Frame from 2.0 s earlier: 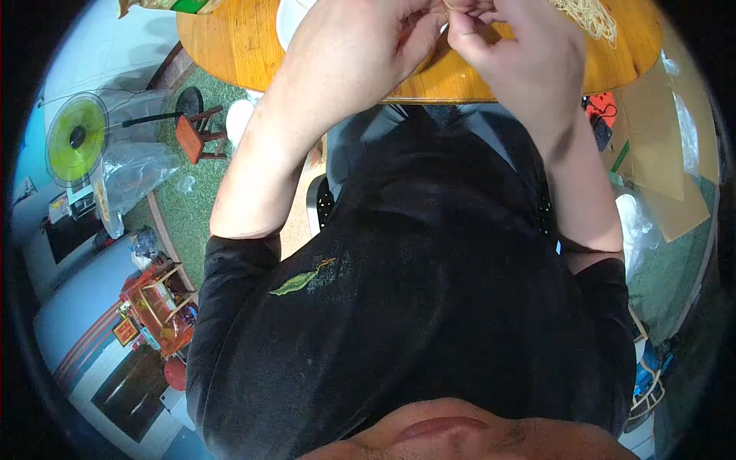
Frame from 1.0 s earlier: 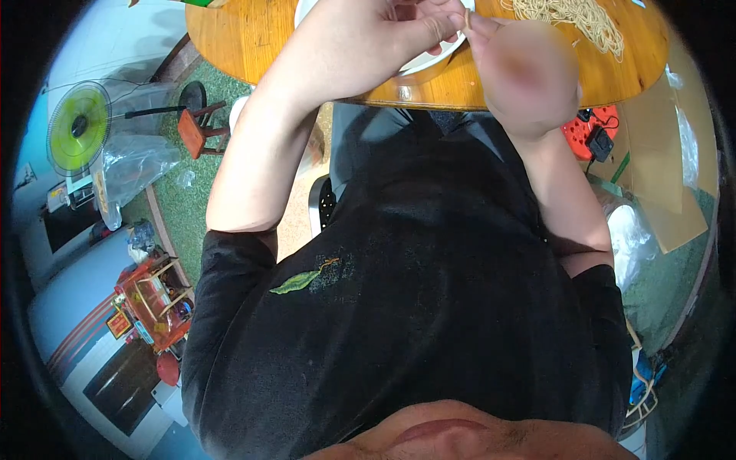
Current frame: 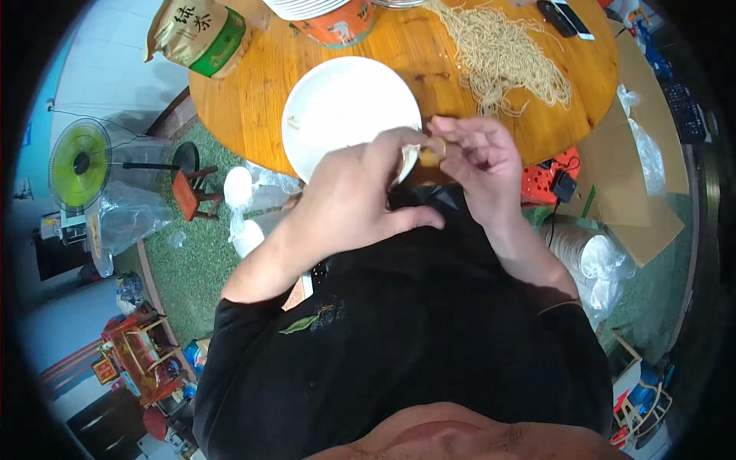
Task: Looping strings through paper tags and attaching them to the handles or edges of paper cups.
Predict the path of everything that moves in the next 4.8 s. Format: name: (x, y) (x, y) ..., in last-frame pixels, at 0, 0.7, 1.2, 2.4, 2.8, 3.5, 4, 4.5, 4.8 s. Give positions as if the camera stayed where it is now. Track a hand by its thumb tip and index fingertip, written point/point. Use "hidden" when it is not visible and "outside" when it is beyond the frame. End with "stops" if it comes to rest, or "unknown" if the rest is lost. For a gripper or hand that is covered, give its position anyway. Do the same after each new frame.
orange paper cup with white inside: (351, 117) (460, 58) outside hidden hidden hidden hidden hidden hidden
orange paper cup with white inside: hidden hidden hidden hidden hidden (381, 91) (346, 82) stops
beige twine string: (438, 147) (355, 88) hidden hidden hidden hidden hidden hidden hidden
left hand: (428, 204)/(420, 143) (372, 116)/(347, 88) outside outside unknown
right hand: (442, 162)/(457, 122) (493, 130)/(541, 44) unknown

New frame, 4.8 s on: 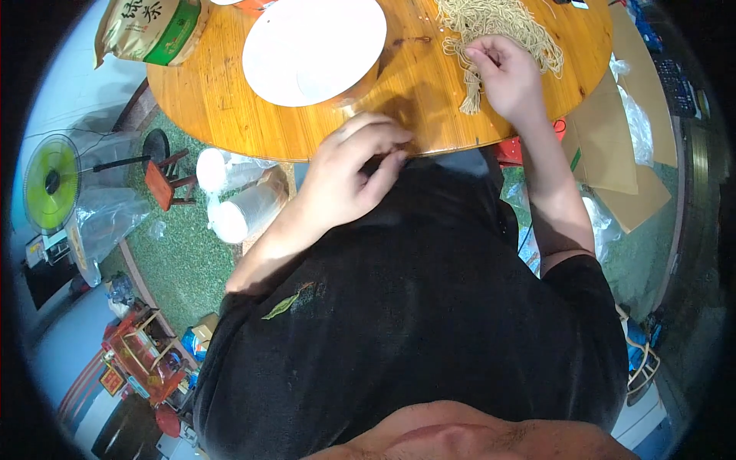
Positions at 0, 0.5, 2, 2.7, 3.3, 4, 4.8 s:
beige twine string: (467, 55) (445, 102) (418, 134) (393, 143) (373, 77) stops
left hand: (399, 154)/(403, 138) (437, 143)/(446, 111) (391, 145)/(396, 135) (388, 153)/(386, 145) (353, 68)/(364, 56) (348, 73)/(367, 58) (341, 76)/(365, 61)
right hand: (469, 56)/(471, 54) (440, 127)/(441, 124) (405, 167)/(416, 122) (395, 143)/(403, 144) (380, 87)/(386, 86) (375, 82)/(378, 80) (375, 83)/(380, 82)

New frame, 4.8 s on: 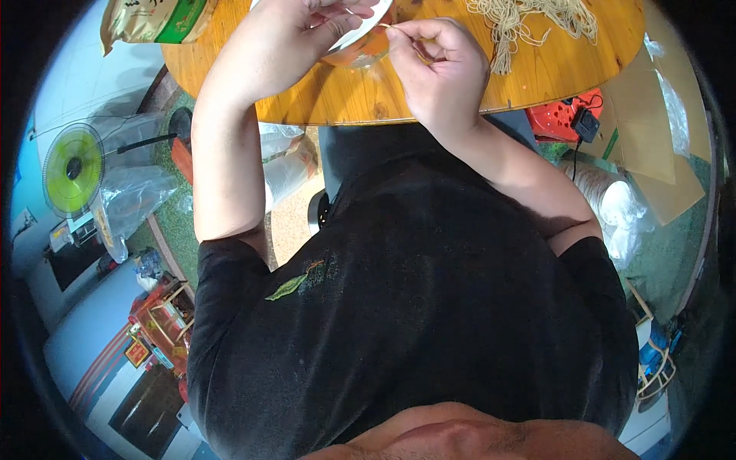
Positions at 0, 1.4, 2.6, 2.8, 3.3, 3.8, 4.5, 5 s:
beige twine string: (385, 26) (370, 28) (383, 55) (403, 51) (389, 40) (393, 37) (396, 31) (404, 33)
left hand: (349, 28)/(375, 11) (352, 20)/(360, 15) (349, 32)/(356, 20) (355, 38)/(365, 28) (386, 40)/(388, 23) (394, 36)/(398, 3) (388, 31)/(389, 3) (381, 31)/(379, 20)
right hand: (391, 36)/(397, 35) (380, 51)/(385, 45) (402, 60)/(403, 58) (429, 59)/(426, 41) (401, 31)/(403, 19) (413, 17)/outside (404, 40)/(407, 29) (417, 36)/(407, 31)

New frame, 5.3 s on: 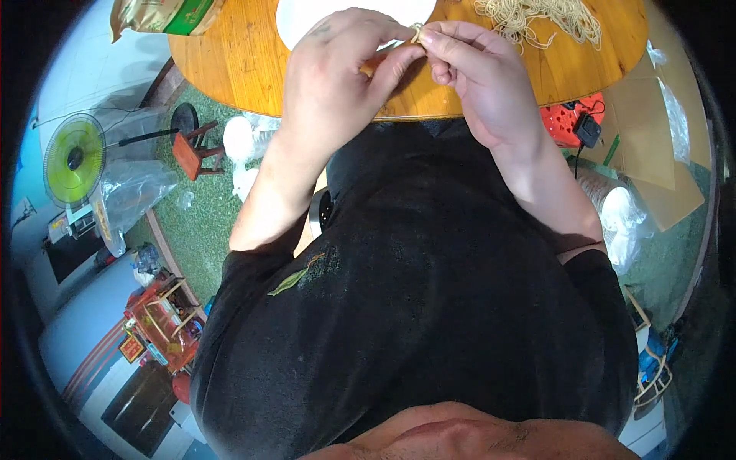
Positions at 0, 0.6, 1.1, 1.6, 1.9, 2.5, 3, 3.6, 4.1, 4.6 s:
beige twine string: (416, 32) (406, 35) (405, 40) (396, 40) (398, 49) (411, 52) (420, 47) (405, 62) (417, 33) (424, 44)
left hand: (412, 51)/(407, 35) (393, 39)/(387, 32) (383, 43)/(377, 40) (370, 42)/(366, 40) (369, 53)/(366, 53) (395, 66)/(396, 60) (401, 41)/(405, 37) (406, 42)/(402, 30) (403, 32)/outside (416, 31)/outside
right hand: (436, 35)/(417, 36) (426, 41)/(435, 21) (420, 47)/(426, 36) (418, 43)/(426, 40) (424, 49)/(431, 45) (406, 25)/(419, 21) (438, 57)/(445, 49) (420, 75)/(423, 73) (422, 42)/(418, 34) (435, 60)/(428, 67)

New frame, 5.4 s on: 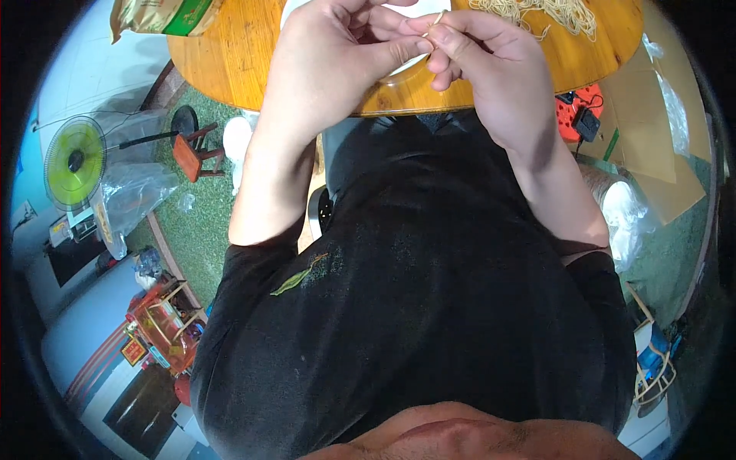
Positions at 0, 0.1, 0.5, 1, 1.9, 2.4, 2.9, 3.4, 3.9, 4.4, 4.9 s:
beige twine string: (431, 28) (433, 28) (435, 30) (434, 30) (433, 39) (425, 37) (424, 36) (422, 41) (423, 39) (430, 40) (442, 55)
left hand: (426, 43)/(423, 6) (422, 38)/(420, 11) (426, 35)/(423, 19) (431, 39)/(429, 27) (423, 43)/(423, 22) (423, 53)/(416, 31) (424, 52)/(422, 43) (420, 41)/(416, 40) (410, 40)/(406, 29) (423, 37)/(434, 35) (416, 35)/(405, 39)
right hand: (437, 29)/(413, 27) (440, 30)/(416, 25) (449, 25)/(439, 24) (453, 32)/(437, 30) (473, 60)/(474, 45) (436, 43)/(446, 32) (435, 39)/(448, 31) (433, 26)/(439, 17) (442, 44)/(448, 18) (439, 43)/(460, 43) (473, 67)/(508, 56)

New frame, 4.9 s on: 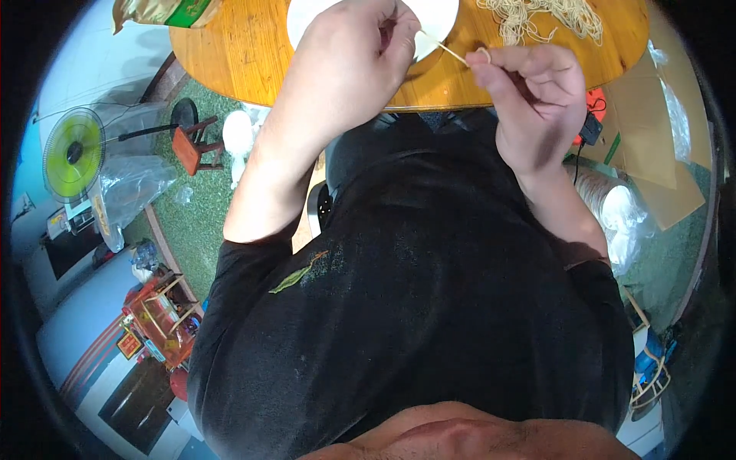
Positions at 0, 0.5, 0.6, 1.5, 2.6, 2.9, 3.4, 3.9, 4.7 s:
orange paper cup with white inside: (379, 14) (379, 14) (379, 14) (374, 1) outside outside (314, 1) outside outside
beige twine string: (449, 51) (467, 60) (462, 61) (460, 36) outside outside outside outside (395, 29)
left hand: (422, 30)/(411, 33) (439, 45)/(441, 15) (449, 61)/(445, 36) (407, 78)/(405, 70) (372, 131)/(371, 126) (390, 22)/outside (315, 79)/(333, 39) (403, 5)/outside (393, 43)/(383, 53)
right hand: (479, 64)/(515, 54) (492, 64)/(491, 35) (491, 66)/(484, 44) (471, 37)/(477, 26) outside unknown

